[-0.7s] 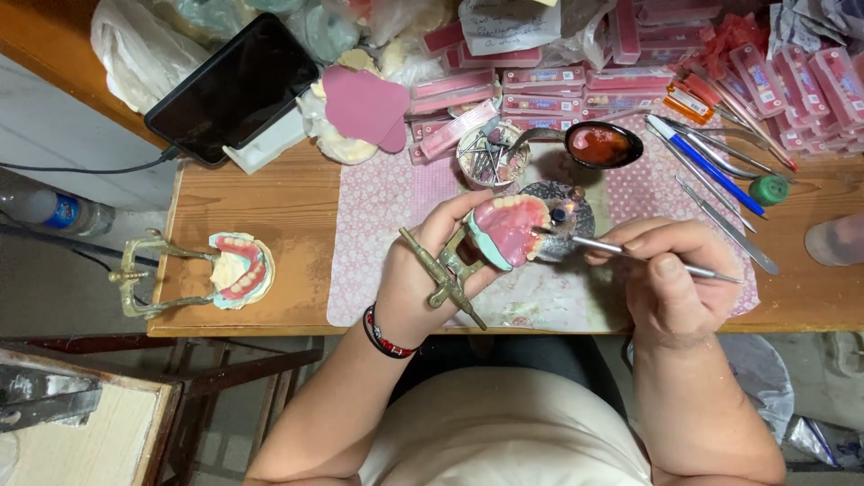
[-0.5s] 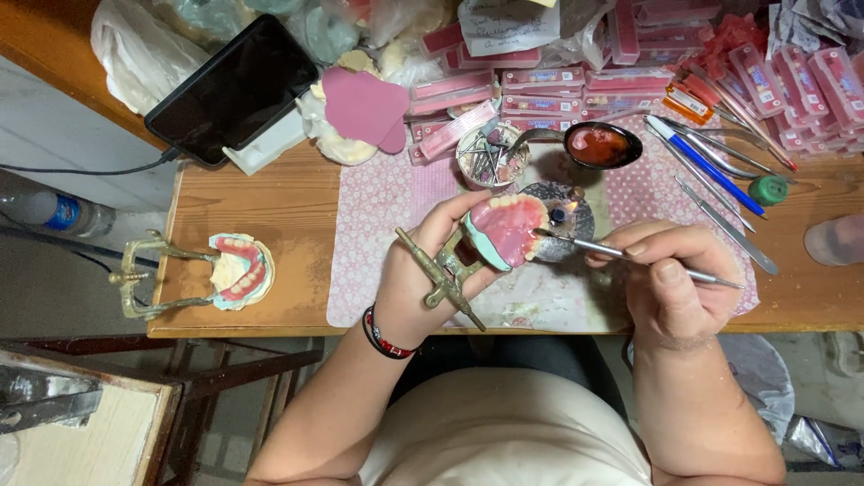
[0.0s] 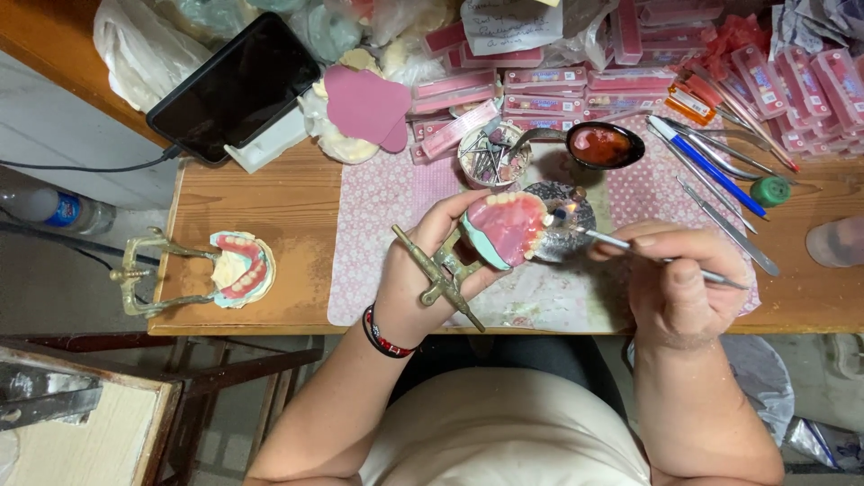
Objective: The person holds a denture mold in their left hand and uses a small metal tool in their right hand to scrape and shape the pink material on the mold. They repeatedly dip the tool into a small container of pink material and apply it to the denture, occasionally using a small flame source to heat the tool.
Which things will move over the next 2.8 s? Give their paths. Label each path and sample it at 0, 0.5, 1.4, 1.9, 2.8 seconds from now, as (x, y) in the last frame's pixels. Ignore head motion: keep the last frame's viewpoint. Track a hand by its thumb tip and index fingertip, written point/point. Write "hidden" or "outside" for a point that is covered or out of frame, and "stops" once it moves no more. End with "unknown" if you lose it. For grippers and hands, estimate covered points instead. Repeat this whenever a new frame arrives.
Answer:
thin metal sculpting tool: (630, 247) (607, 269) (591, 280) (590, 268) (674, 182)
right hand: (671, 267)/(637, 249) (641, 290)/(608, 271) (622, 303)/(589, 279) (620, 294)/(588, 273) (709, 181)/(683, 181)

